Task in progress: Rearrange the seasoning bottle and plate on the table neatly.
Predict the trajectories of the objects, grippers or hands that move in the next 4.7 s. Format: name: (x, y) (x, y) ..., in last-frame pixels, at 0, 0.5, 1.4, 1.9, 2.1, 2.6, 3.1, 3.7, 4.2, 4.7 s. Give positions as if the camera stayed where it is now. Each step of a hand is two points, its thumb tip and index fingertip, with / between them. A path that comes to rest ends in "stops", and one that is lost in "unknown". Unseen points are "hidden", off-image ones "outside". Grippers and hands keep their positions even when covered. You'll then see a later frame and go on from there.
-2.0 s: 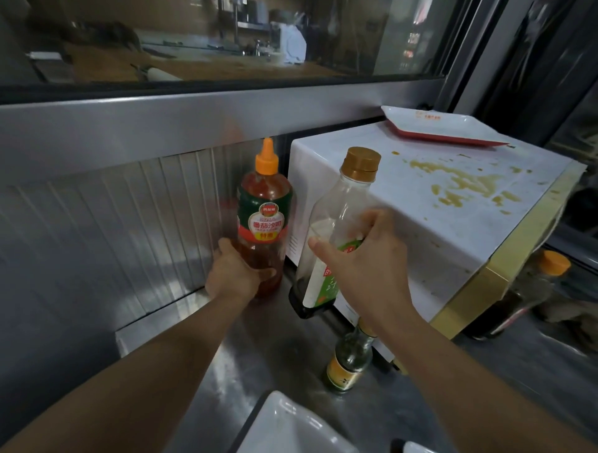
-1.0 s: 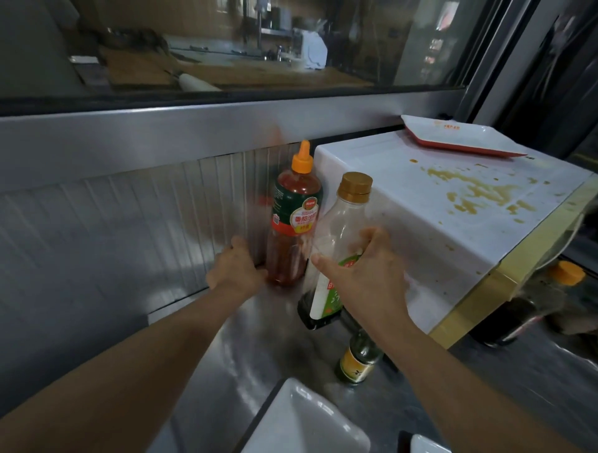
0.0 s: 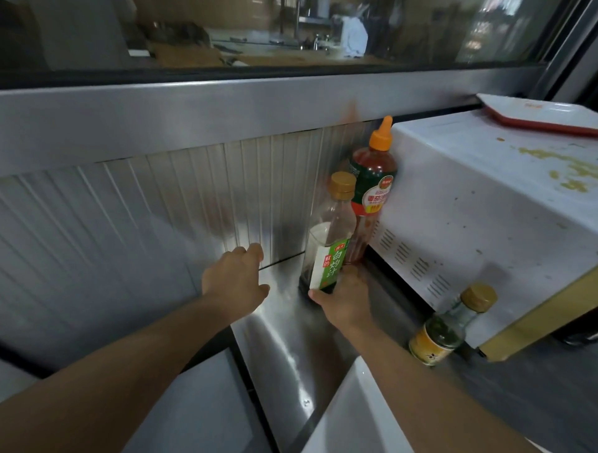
tall clear bottle with green and white label: (329, 238) (320, 219) (320, 210) stops
small green bottle with yellow label: (448, 328) (448, 328) (448, 328) (448, 328) (448, 328) (453, 328) (456, 322) (472, 323) (483, 336) (431, 342)
left hand: (269, 278)/(259, 253) (273, 276)/(264, 253) (297, 287)/(286, 255) (420, 339)/(396, 301) (463, 343)/(434, 304) (465, 314)/(457, 313) (469, 303)/(457, 301) (484, 304)/(478, 302) (500, 315)/(485, 312) (452, 313)/(426, 307)
right hand: (309, 291)/(337, 270) (303, 263)/(327, 257) (334, 287)/(358, 253) (538, 351)/(577, 297) (589, 370)/outside outside outside outside outside outside

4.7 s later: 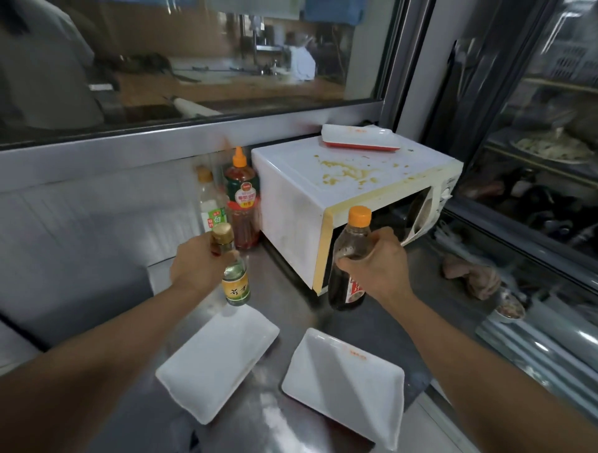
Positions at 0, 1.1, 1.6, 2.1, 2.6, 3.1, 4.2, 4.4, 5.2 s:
small green bottle with yellow label: (232, 266) (107, 255) (116, 254) (124, 251) (135, 246) (154, 238) (162, 237) stops
dark sauce bottle with orange cap and red label: (350, 262) (180, 229) (181, 230) (193, 230) (191, 226) stops
left hand: (234, 248)/(225, 247) (114, 242)/(108, 242) (123, 242)/(117, 242) (131, 240)/(124, 240) (142, 235)/(137, 235) (161, 227)/(155, 225) (168, 252)/(156, 248) (167, 264)/(150, 255) (216, 330)/(212, 301)
right hand: (339, 255)/(366, 241) (170, 227)/(196, 212) (174, 235)/(197, 217) (183, 262)/(209, 255) (185, 258)/(210, 249) (204, 268)/(217, 243) (211, 277)/(219, 251) (213, 281)/(218, 252) (255, 327)/(274, 296)

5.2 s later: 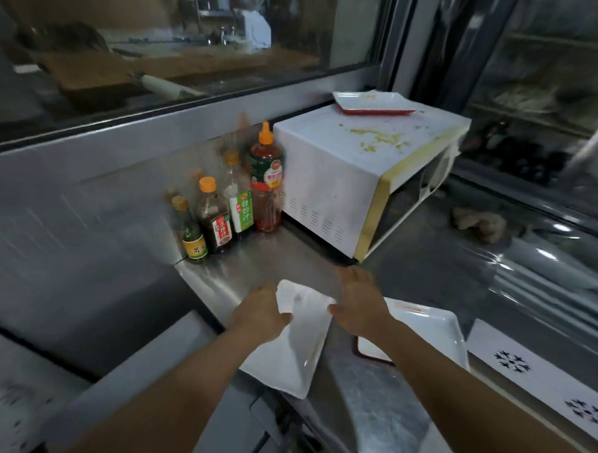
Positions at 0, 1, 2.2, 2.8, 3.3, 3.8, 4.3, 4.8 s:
white rectangular plate with red underside: (416, 334) (422, 334) (297, 333) (301, 330) (306, 328) (340, 317) stops
white rectangular plate with red underside: (374, 103) (374, 103) (374, 103) (374, 103) (374, 103) (374, 103) (374, 103) (359, 112)
left hand: (291, 311)/(273, 285) (355, 343)/(350, 335) (271, 386)/(269, 389) (279, 395)/(278, 396) (291, 384)/(262, 392) (340, 272)/(307, 259) (395, 156)/(373, 149) (379, 98)/(360, 92)
right hand: (328, 300)/(336, 269) (455, 340)/(449, 318) (320, 288)/(302, 276) (316, 288)/(296, 282) (324, 293)/(307, 278) (373, 228)/(357, 199) (451, 129)/(451, 105) (429, 93)/(431, 85)

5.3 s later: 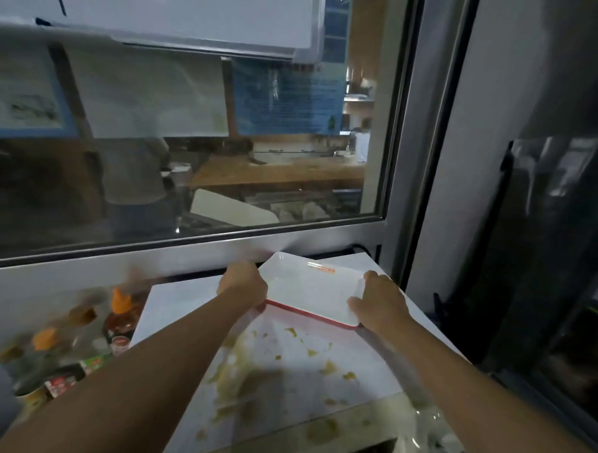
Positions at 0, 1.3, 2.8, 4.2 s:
white rectangular plate with red underside: (311, 290) outside outside outside
left hand: (254, 285)/(254, 285) outside outside outside
right hand: (354, 295)/(365, 283) (42, 446)/outside outside (105, 433)/(115, 421)

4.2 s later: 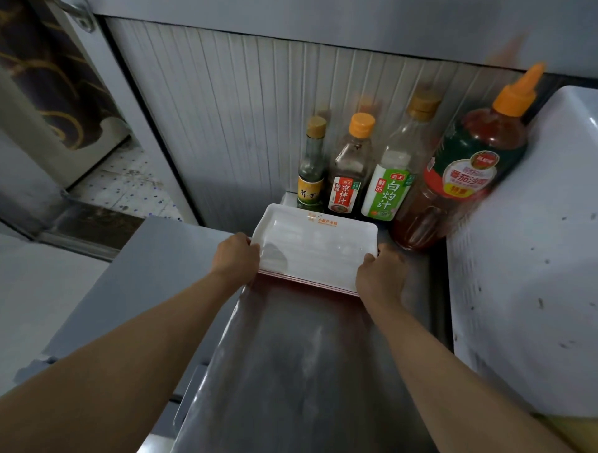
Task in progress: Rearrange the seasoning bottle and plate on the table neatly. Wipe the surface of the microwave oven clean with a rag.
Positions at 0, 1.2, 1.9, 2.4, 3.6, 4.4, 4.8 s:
left hand: (250, 243)/(249, 256) (253, 296)/(236, 259) outside unknown
right hand: (375, 254)/(378, 247) (343, 307)/(366, 259) outside unknown

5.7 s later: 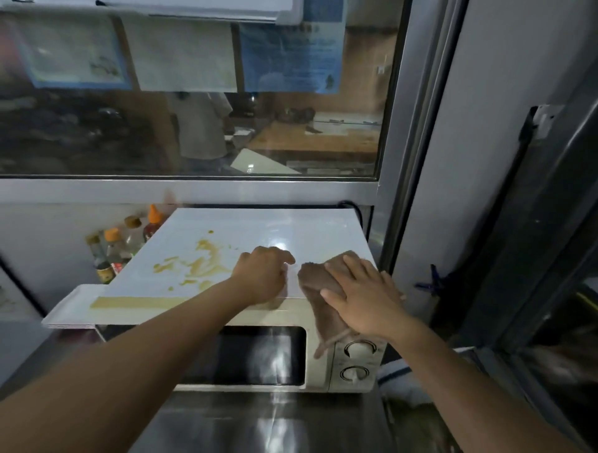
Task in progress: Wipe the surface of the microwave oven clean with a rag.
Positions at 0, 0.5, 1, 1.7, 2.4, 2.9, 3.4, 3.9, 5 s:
brown rag: (332, 297) (287, 285) (284, 263) (195, 270) (208, 261) (167, 297) (183, 303) (273, 308) (321, 288)
left hand: (283, 266)/(294, 257) (240, 263)/(247, 246) (177, 284)/(181, 260) (141, 277)/(144, 257) (124, 286)/(117, 262) (87, 297)/(84, 279) (112, 304)/(119, 272) (187, 305)/(193, 283) (218, 302)/(226, 286)
right hand: (323, 286)/(326, 258) (259, 280)/(257, 254) (259, 256)/(263, 237) (170, 264)/(173, 243) (190, 253)/(188, 233) (143, 312)/(139, 271) (162, 311)/(151, 278) (245, 315)/(248, 279) (300, 277)/(300, 252)

